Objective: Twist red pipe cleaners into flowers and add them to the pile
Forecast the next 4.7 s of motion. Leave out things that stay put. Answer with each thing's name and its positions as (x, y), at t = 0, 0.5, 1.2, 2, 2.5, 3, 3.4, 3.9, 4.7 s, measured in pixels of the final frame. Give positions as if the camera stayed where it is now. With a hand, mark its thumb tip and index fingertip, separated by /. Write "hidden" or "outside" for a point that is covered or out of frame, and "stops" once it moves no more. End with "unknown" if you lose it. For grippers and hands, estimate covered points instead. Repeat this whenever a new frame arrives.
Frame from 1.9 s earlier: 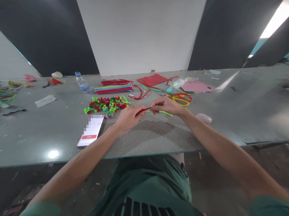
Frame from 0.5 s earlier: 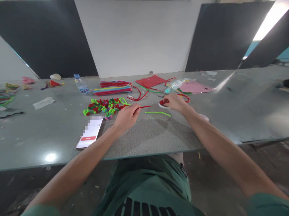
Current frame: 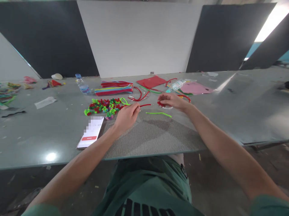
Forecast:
long red pipe cleaner: (141, 106) (142, 107) (142, 110) (141, 108) (139, 113) (142, 112) (141, 110) (141, 110) (138, 106)
small red pipe cleaner coil: (159, 103) (152, 107) (148, 109) (144, 108) (142, 112) hidden hidden hidden hidden
small red pipe cleaner coil: hidden hidden hidden hidden hidden hidden hidden (163, 103) (156, 102)
left hand: (138, 108)/(139, 113) (138, 109)/(140, 113) (140, 112)/(139, 117) (139, 110)/(140, 115) (145, 117)/(143, 113) (143, 112)/(141, 117) (142, 111)/(140, 116) (142, 111)/(140, 116) (138, 107)/(139, 112)
right hand: (160, 102)/(159, 102) (153, 108)/(153, 105) (149, 112)/(150, 109) (149, 105)/(149, 112) (149, 114)/(152, 117) (154, 110)/(158, 114) (165, 99)/(163, 101) (166, 104)/(161, 106) (157, 104)/(156, 103)

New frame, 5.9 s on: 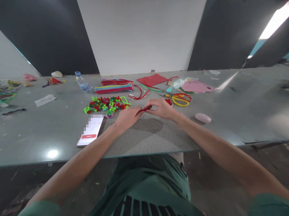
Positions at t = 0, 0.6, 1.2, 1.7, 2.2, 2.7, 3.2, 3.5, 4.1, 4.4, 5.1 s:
long red pipe cleaner: (140, 111) (139, 108) (140, 106) (117, 103) (120, 102) (130, 106) (130, 107) (131, 109) (126, 107) (124, 114) (123, 122)
smartphone: (91, 130) (91, 130) (91, 130) (91, 130) (91, 130) (91, 130) (93, 129) (87, 126) (78, 125) stops
small red pipe cleaner coil: (147, 108) (143, 107) (141, 106) hidden hidden hidden hidden hidden hidden hidden hidden
left hand: (142, 112)/(141, 114) (141, 109)/(140, 112) (143, 108)/(140, 113) (110, 86)/(118, 93) (112, 87)/(119, 93) (128, 92)/(131, 97) (102, 127)/(92, 116) (95, 125)/(89, 115) (121, 92)/(125, 95) (127, 97)/(130, 100) (132, 105)/(133, 109)
right hand: (145, 111)/(146, 111) (147, 104)/(150, 109) (151, 98)/(154, 103) (142, 114)/(137, 109) (141, 116)/(138, 114) (140, 115)/(142, 120) (141, 112)/(145, 118) (141, 114)/(145, 119) (139, 114)/(144, 119) (150, 103)/(152, 108) (160, 100)/(160, 101)

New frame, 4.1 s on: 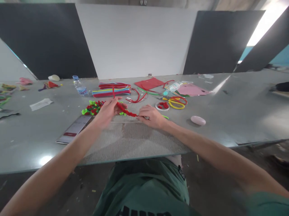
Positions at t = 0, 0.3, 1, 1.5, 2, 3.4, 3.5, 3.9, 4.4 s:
long red pipe cleaner: (123, 110) (121, 118) (121, 125) (120, 127) (120, 129) (122, 130) (122, 131) (122, 132) (126, 128)
small red pipe cleaner coil: hidden hidden (156, 101) (143, 108) (142, 110) (137, 112) (136, 112) (136, 113) hidden
left hand: (118, 96)/(122, 99) (125, 100)/(127, 104) (129, 109)/(131, 112) (131, 110)/(130, 116) (131, 114)/(131, 119) (135, 115)/(136, 116) (135, 116)/(135, 117) (137, 116)/(136, 118) (136, 112)/(134, 119)
right hand: (136, 117)/(141, 122) (147, 106)/(149, 111) (157, 103)/(157, 104) (144, 110)/(144, 110) (143, 112)/(141, 113) (141, 113)/(142, 113) (141, 113)/(141, 114) (141, 112)/(141, 115) (145, 107)/(145, 110)

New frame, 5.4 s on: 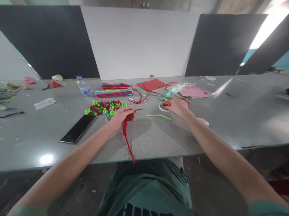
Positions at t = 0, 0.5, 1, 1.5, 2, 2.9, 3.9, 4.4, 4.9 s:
long red pipe cleaner: (125, 127) (121, 126) (123, 127) (123, 128) (124, 130) (127, 131) (126, 132) (133, 132) (133, 130)
small red pipe cleaner coil: (164, 105) (155, 102) (145, 111) (144, 109) (143, 111) (142, 113) (140, 114) hidden hidden
left hand: (135, 111)/(135, 114) (135, 110)/(134, 113) (135, 110)/(134, 113) (136, 110)/(135, 114) (136, 113)/(135, 115) (139, 114)/(138, 118) (140, 112)/(138, 116) (141, 113)/(139, 119) (141, 113)/(140, 119)
right hand: (166, 107)/(169, 109) (156, 104)/(155, 106) (147, 113)/(145, 113) (145, 111)/(144, 112) (144, 113)/(144, 113) (144, 113)/(143, 114) (144, 112)/(145, 115) (145, 109)/(147, 113) (148, 106)/(149, 110)

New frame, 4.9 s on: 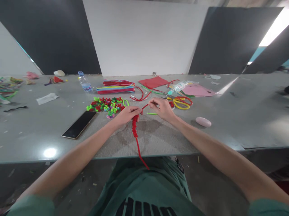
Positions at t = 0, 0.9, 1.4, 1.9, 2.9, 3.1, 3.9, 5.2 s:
long red pipe cleaner: (135, 127) (134, 117) (134, 116) (133, 113) (137, 109) (135, 108) (137, 104) (126, 114)
left hand: (142, 110)/(141, 117) (142, 109)/(142, 114) (142, 111)/(139, 114) (139, 107)/(138, 113) (139, 107)/(138, 113) (138, 106)/(136, 111) (138, 109)/(139, 99) (115, 97)/(112, 99)
right hand: (150, 104)/(151, 108) (158, 96)/(158, 100) (158, 96)/(159, 100) (159, 96)/(160, 100) (161, 95)/(161, 99) (161, 94)/(162, 99) (159, 96)/(161, 102) (142, 120)/(143, 120)

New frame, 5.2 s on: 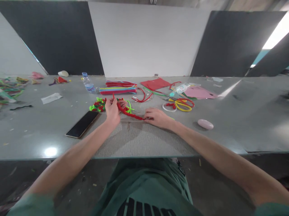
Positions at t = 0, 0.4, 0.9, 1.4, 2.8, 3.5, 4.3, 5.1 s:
long red pipe cleaner: (128, 115) (129, 115) (130, 115) (136, 123) (133, 125) (134, 111) (134, 117) (134, 119)
left hand: (117, 98)/(115, 99) (119, 97)/(116, 99) (121, 98)/(120, 100) (141, 113)/(142, 114) (146, 118)/(144, 113) (144, 114)/(141, 111) (141, 110)/(141, 109) (143, 110)/(142, 112)
right hand: (144, 121)/(145, 121) (146, 117)/(146, 118) (148, 116)/(147, 117) (147, 113)/(147, 113) (145, 116)/(148, 113) (150, 116)/(149, 112) (148, 114)/(147, 113) (146, 114)/(145, 113)

